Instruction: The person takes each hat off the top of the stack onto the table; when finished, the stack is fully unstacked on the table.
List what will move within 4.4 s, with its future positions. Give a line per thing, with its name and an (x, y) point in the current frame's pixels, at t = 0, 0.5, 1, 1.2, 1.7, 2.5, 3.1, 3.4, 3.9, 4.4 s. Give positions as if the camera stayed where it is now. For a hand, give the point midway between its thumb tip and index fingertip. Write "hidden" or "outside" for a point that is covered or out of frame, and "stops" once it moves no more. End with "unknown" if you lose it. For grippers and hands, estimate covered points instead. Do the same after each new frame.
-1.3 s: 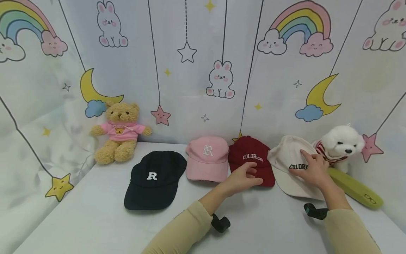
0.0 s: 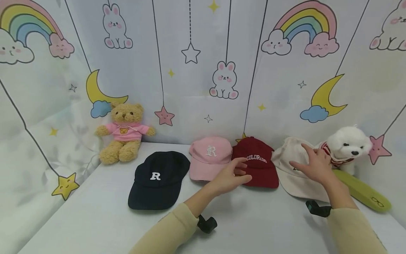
left hand: (251, 169) (230, 160) (199, 158) (188, 159) (159, 162) (136, 167) (132, 173) (131, 175) (134, 180) (135, 180)
right hand: (299, 153) (271, 142) (239, 141) (228, 141) (207, 142) (179, 151) (173, 166) (172, 168) (170, 163) (169, 162)

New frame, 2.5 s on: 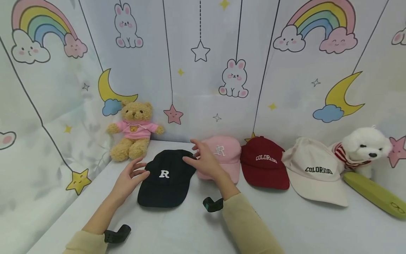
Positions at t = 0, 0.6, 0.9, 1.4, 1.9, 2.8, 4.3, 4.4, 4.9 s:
black baseball cap with white R: (166, 178) (166, 178) (166, 178) (164, 175) (164, 175) (167, 172) (173, 158) stops
left hand: (145, 165) (141, 171) (141, 172) (143, 177) (145, 178) (148, 173) (156, 157) (157, 157) (160, 156)
right hand: (188, 149) (182, 164) (180, 166) (178, 162) (178, 160) (181, 157) (187, 143) (188, 143) (188, 147)

